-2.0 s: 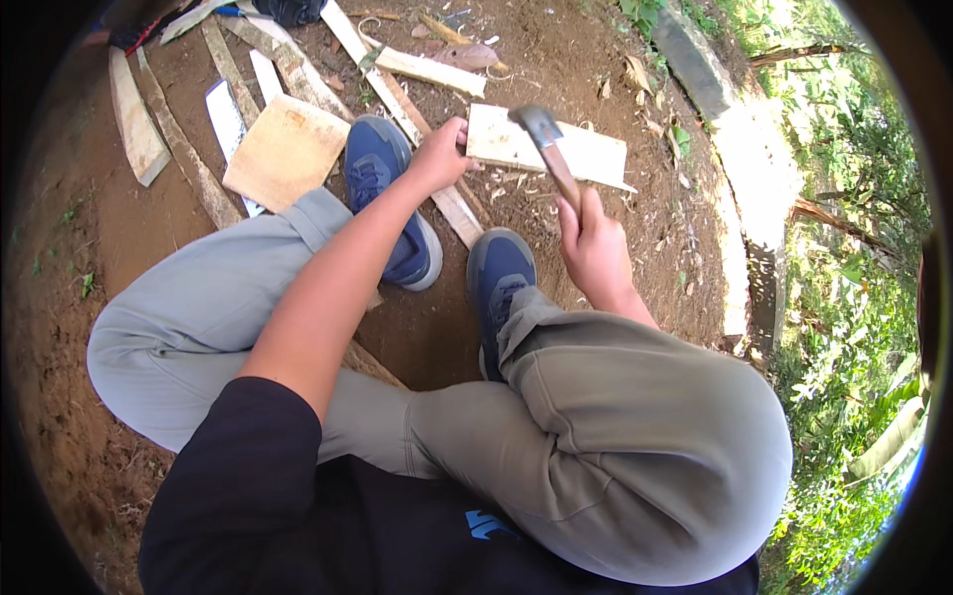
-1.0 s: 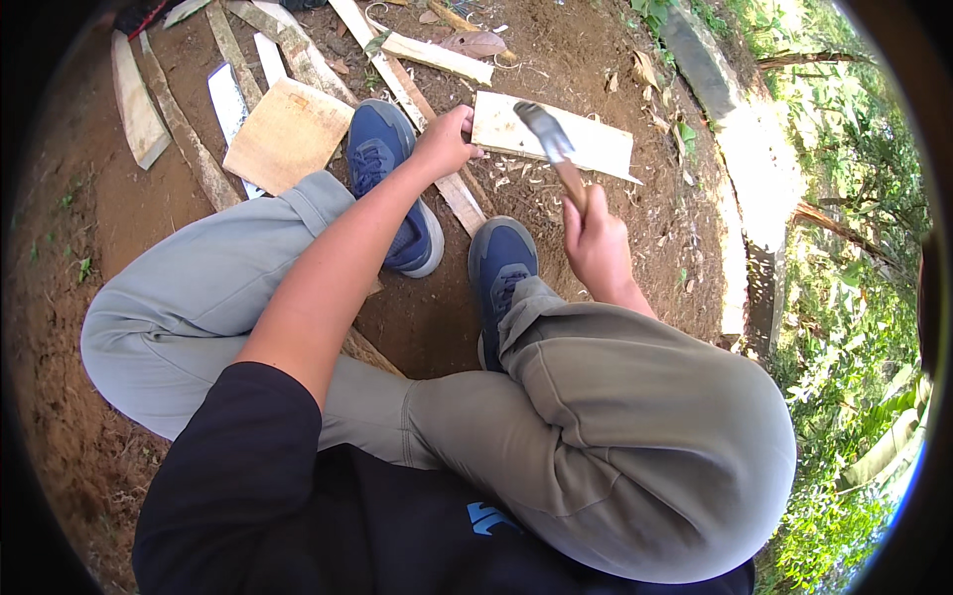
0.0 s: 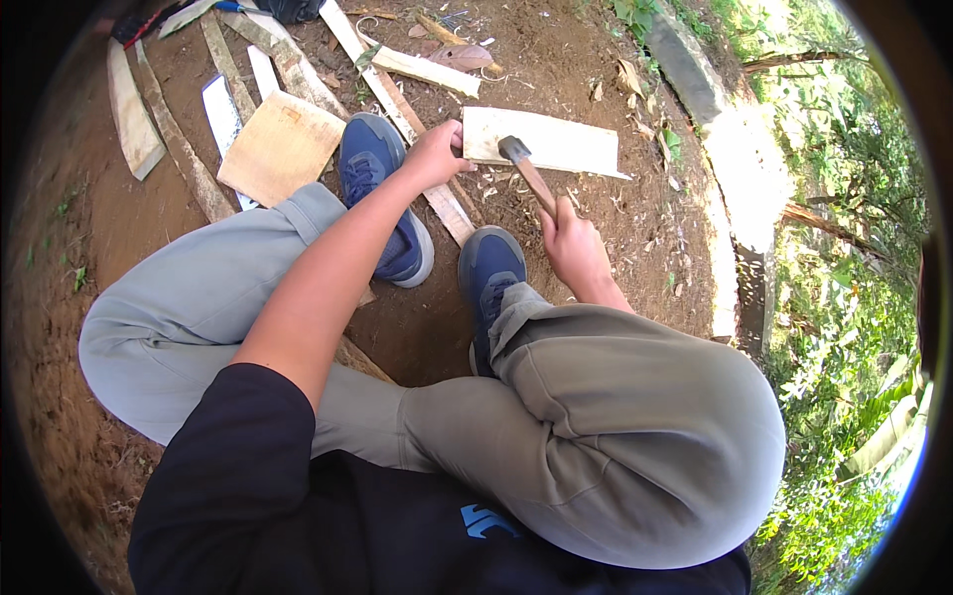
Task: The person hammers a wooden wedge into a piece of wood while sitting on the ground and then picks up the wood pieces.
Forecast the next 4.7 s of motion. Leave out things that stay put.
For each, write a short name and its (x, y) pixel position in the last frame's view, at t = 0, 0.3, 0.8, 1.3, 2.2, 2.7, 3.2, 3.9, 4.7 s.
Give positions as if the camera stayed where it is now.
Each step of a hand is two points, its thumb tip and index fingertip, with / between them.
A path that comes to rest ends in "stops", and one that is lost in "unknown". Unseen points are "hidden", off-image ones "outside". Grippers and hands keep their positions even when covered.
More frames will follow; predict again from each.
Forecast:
claw hammer with wooden handle: (539, 189) (536, 190) (539, 190) (576, 182) (550, 187) (546, 177) (564, 195) (551, 197) (568, 189)
left hand: (472, 169)/(462, 143) (471, 172)/(462, 149) (471, 171)/(459, 149) (462, 157)/(457, 148) (475, 129)/(462, 134) (471, 129)/(456, 137) (473, 131)/(461, 137) (476, 132)/(465, 136) (469, 127)/(457, 138)
right hand: (542, 212)/(559, 217) (543, 216)/(558, 220) (541, 220)/(555, 226) (562, 212)/(576, 216) (561, 225)/(571, 220) (552, 218)/(562, 219) (556, 226)/(570, 231) (557, 230)/(569, 235) (557, 222)/(569, 228)

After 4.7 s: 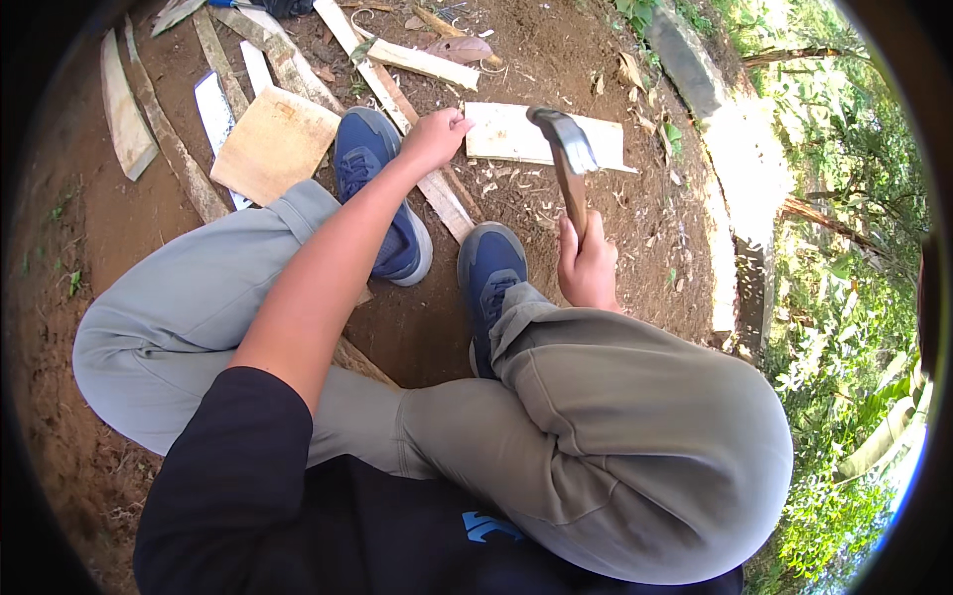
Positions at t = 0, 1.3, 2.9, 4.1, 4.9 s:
claw hammer with wooden handle: (572, 186) (630, 142) (487, 114) hidden (516, 142)
wooden board with attached side strips: (542, 137) (540, 137) (463, 127) (517, 107) (545, 137)
left hand: (470, 121)/(457, 132) (484, 118)/(476, 104) (460, 108)/(415, 94) (413, 132)/(407, 118) (417, 178)/(436, 156)
right hand: (561, 219)/(573, 225) (603, 172)/(616, 188) (480, 152)/(472, 126) (534, 130)/(496, 130) (542, 187)/(581, 140)

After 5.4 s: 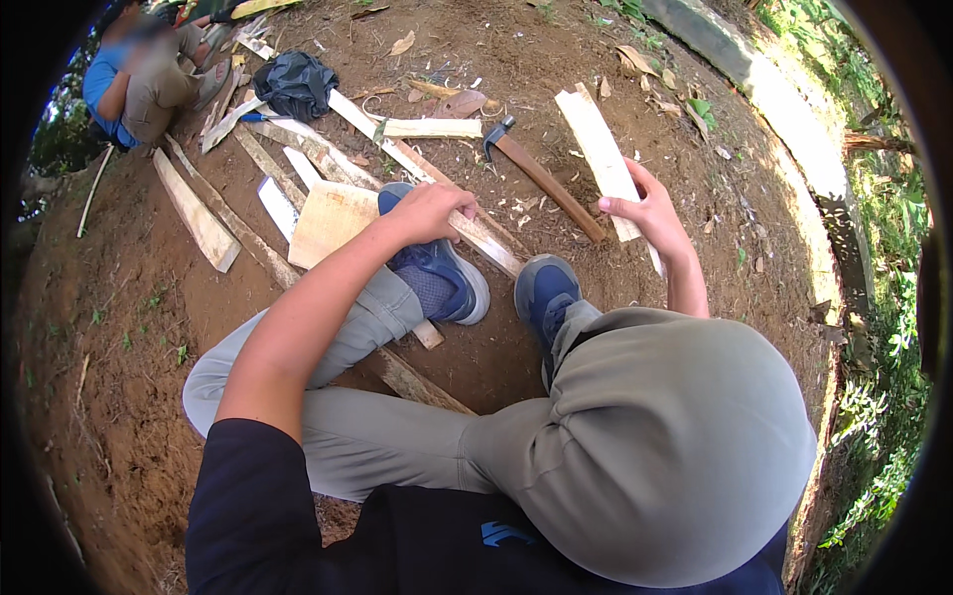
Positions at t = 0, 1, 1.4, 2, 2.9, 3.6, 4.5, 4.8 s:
wooden board with attached side strips: (603, 161) (587, 169) (576, 176) (555, 169) (518, 183) (528, 181) (508, 208) (508, 208)
short pale wooden strip: (476, 237) (497, 174) (493, 190) (511, 184) (520, 184) (509, 185) (413, 193) (412, 197)
left hand: (456, 236)/(465, 210) (475, 149)/(472, 152) (470, 166)/(460, 164) (511, 167)/(498, 147) (528, 163)/(524, 155) (510, 158)/(511, 156) (395, 165)/(398, 173) (399, 169)/(400, 176)
right hand: (599, 202)/(615, 162) (633, 175)/(600, 178) (604, 179)/(591, 189) (587, 227)/(581, 170) (569, 221)/(562, 178) (566, 210)/(560, 192) (542, 181)/(547, 178) (539, 168)/(548, 162)

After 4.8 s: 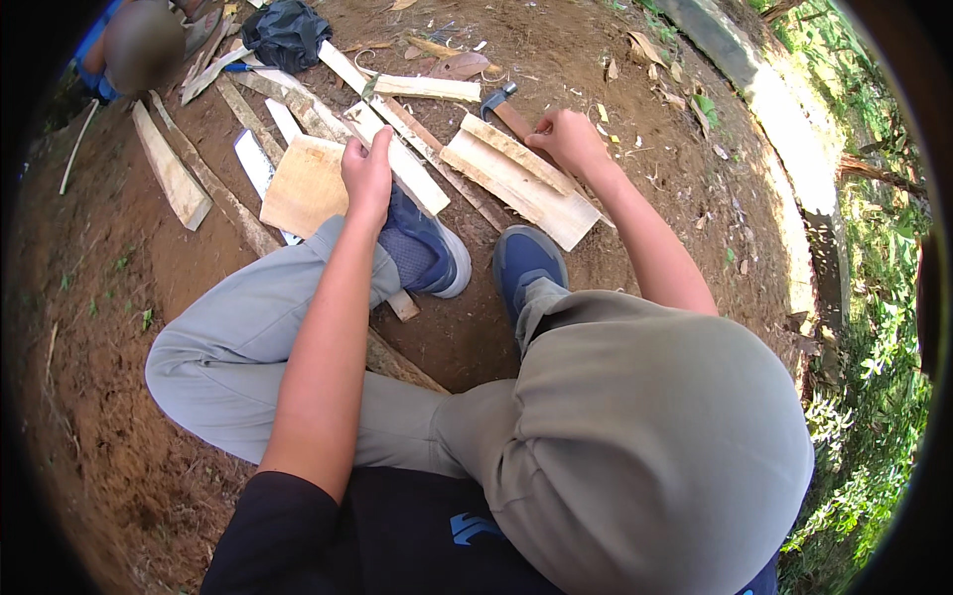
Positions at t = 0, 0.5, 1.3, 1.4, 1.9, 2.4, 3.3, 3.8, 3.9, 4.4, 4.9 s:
claw hammer with wooden handle: (527, 134) (531, 134) (548, 100) (542, 108) (513, 182) (590, 181) (603, 184) (647, 183) (654, 182) (590, 170) (541, 183)
short pale wooden strip: (399, 158) (407, 160) (445, 181) (439, 184) (468, 172) (551, 143) (559, 145) (625, 137) (637, 135) (543, 143) (493, 159)
left hand: (388, 126)/(387, 135) (396, 131)/(394, 133) (438, 150)/(422, 149) (434, 146)/(419, 145) (465, 135)/(452, 148) (447, 141)/(449, 121) (457, 175)/(461, 158) (463, 196)/(466, 172) (467, 191)/(471, 167) (454, 177)/(463, 160) (452, 192)/(458, 157)
right hand: (536, 141)/(545, 136) (529, 144)/(550, 131) (535, 93)/(554, 89) (522, 101)/(547, 97) (486, 210)/(513, 173) (561, 177)/(582, 162) (563, 180)/(584, 161) (618, 164)/(637, 163) (628, 164)/(645, 163) (561, 181)/(579, 159) (513, 200)/(536, 176)

